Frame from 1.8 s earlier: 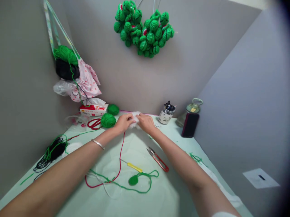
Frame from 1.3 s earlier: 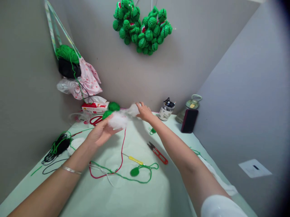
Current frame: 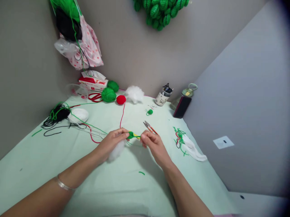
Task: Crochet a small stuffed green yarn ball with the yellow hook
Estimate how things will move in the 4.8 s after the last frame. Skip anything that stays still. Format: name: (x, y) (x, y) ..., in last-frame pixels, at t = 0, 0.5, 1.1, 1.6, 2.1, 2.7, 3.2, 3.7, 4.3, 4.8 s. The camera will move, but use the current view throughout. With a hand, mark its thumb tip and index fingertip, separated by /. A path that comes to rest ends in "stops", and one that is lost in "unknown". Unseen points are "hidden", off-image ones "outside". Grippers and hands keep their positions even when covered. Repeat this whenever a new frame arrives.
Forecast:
small green crocheted ball: (130, 135) (133, 139) (136, 137) (138, 130) (130, 141) (131, 138) (130, 137) (132, 137) (132, 137) (134, 132)
small tuft of white stuffing: (117, 151) (118, 154) (129, 139) (123, 138) (123, 141) (123, 141) (124, 138) (126, 142) (125, 140) (134, 144)
left hand: (132, 134)/(131, 138) (133, 135)/(131, 138) (132, 136)/(137, 138) (125, 137)/(123, 139) (128, 140)/(134, 140) (130, 139)/(130, 141) (128, 139)/(127, 138) (132, 141)/(131, 142) (129, 129)/(131, 125) (137, 139)/(133, 134)
right hand: (140, 136)/(141, 144) (134, 142)/(136, 150) (133, 140)/(132, 145) (138, 134)/(139, 141) (134, 143)/(133, 149) (133, 140)/(133, 144) (134, 143)/(137, 148) (136, 140)/(133, 137) (137, 138)/(138, 143) (139, 137)/(137, 140)

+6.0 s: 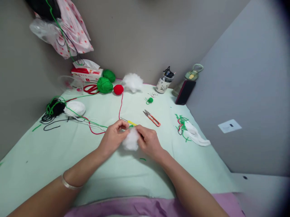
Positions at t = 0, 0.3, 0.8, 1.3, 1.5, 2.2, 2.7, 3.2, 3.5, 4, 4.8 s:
small tuft of white stuffing: (131, 139) (128, 139) (134, 139) (133, 141) (131, 139) (133, 142) (128, 145) (134, 143) (126, 142) (134, 137) (133, 140)
left hand: (131, 130)/(128, 129) (129, 128)/(123, 127) (133, 128)/(131, 127) (135, 129)/(134, 128) (133, 127)/(129, 128) (134, 127)/(133, 129) (132, 129)/(125, 130) (134, 131)/(132, 130) (131, 129)/(124, 131) (135, 129)/(133, 128) (133, 129)/(129, 128)
right hand: (137, 134)/(132, 135) (131, 135)/(129, 136) (136, 129)/(138, 133) (136, 126)/(140, 135) (136, 131)/(135, 136) (135, 130)/(140, 134) (130, 137)/(134, 138) (135, 129)/(138, 135) (130, 140)/(133, 138) (135, 131)/(141, 133) (133, 132)/(137, 135)

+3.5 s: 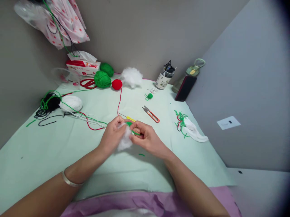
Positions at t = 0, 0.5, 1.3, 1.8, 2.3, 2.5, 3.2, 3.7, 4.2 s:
small green crocheted ball: (129, 124) (134, 121) (131, 122) (127, 124) (130, 124) (127, 122) (134, 123) (133, 124) (129, 125)
small tuft of white stuffing: (126, 138) (133, 133) (132, 136) (125, 137) (130, 139) (127, 134) (130, 133) (130, 132) (126, 135)
left hand: (130, 126)/(123, 127) (134, 125)/(132, 124) (133, 125)/(128, 124) (130, 124)/(124, 124) (133, 123)/(127, 124) (130, 122)/(123, 122) (134, 126)/(130, 125) (132, 124)/(129, 125) (132, 126)/(125, 126)
right hand: (129, 136)/(132, 134) (135, 127)/(140, 129) (132, 128)/(137, 131) (129, 131)/(132, 136) (138, 126)/(142, 128) (136, 128)/(134, 126) (135, 127)/(138, 132) (132, 129)/(136, 132) (130, 131)/(134, 136)

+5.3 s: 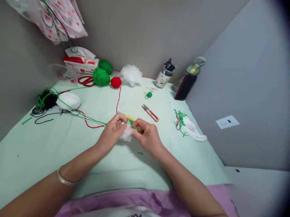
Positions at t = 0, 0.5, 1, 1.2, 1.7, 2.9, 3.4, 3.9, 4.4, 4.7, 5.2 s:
small green crocheted ball: (130, 123) (128, 124) (127, 122) (126, 121) (125, 121) (122, 117) (127, 122) (116, 115) (113, 110) (123, 119) (129, 122)
small tuft of white stuffing: (127, 133) (125, 134) (123, 131) (123, 131) (125, 131) (119, 126) (126, 132) (116, 125) (111, 118) (123, 128) (127, 133)
left hand: (131, 123)/(126, 123) (132, 125)/(125, 124) (128, 121)/(121, 122) (128, 121)/(122, 123) (127, 123)/(121, 123) (122, 119)/(115, 119) (127, 125)/(121, 123) (119, 118)/(112, 116) (112, 111)/(107, 112) (123, 122)/(117, 120) (130, 124)/(123, 123)
right hand: (132, 129)/(135, 132) (130, 128)/(132, 134) (139, 115)/(135, 127) (140, 118)/(141, 126) (128, 126)/(134, 136) (148, 111)/(146, 113) (133, 126)/(130, 125) (140, 126)/(141, 128) (153, 116)/(151, 122) (139, 119)/(137, 109) (144, 118)/(146, 127)

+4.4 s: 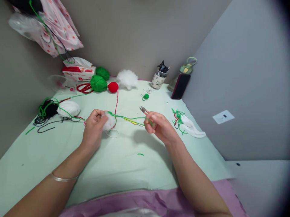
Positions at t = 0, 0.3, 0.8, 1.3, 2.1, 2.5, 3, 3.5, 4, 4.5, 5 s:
small green crocheted ball: (110, 114) (120, 121) (125, 124) (126, 124) (127, 125) (129, 123) (126, 124) (125, 125) (130, 122) (125, 124) (126, 123)
small tuft of white stuffing: (109, 122) (121, 130) (125, 135) (126, 135) (123, 135) (128, 133) (126, 134) stops
left hand: (110, 115)/(104, 116) (121, 124)/(115, 123) (127, 126)/(120, 126) (127, 127)/(122, 127) (128, 124)/(124, 127) (129, 126)/(126, 125) (128, 127)/(122, 125) (128, 127)/(122, 125) (127, 123)/(125, 125) (127, 127)/(120, 125) (129, 126)/(122, 126)
right hand: (148, 117)/(147, 122) (135, 120)/(133, 112) (139, 119)/(142, 127) (127, 127)/(134, 134) (130, 131)/(132, 134) (134, 127)/(135, 132) (130, 130)/(133, 134) (130, 132)/(131, 135) (132, 127)/(137, 133) (126, 131)/(131, 137) (130, 129)/(131, 134)

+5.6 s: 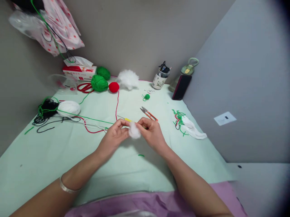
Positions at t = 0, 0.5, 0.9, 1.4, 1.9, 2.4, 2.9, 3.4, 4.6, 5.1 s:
small green crocheted ball: (134, 124) (129, 130) (128, 131) (127, 132) (126, 129) (124, 125) (128, 124) (126, 126) stops
small tuft of white stuffing: (135, 131) (126, 129) (128, 126) (123, 125) (130, 128) (125, 133) (130, 134) (126, 134) (129, 134) (127, 133)
left hand: (134, 131)/(129, 127) (127, 130)/(122, 128) (134, 131)/(129, 126) (128, 129)/(122, 125) (127, 122)/(125, 126) (128, 128)/(121, 124) (131, 126)/(124, 124) (129, 127)/(127, 124) (131, 128)/(128, 124) (128, 127)/(126, 124)
right hand: (134, 125)/(138, 131) (129, 137)/(129, 138) (132, 127)/(135, 131) (126, 138)/(131, 139) (133, 128)/(134, 131) (129, 132)/(128, 136) (132, 128)/(137, 135) (129, 133)/(131, 138) (132, 129)/(135, 136) (130, 130)/(132, 134)

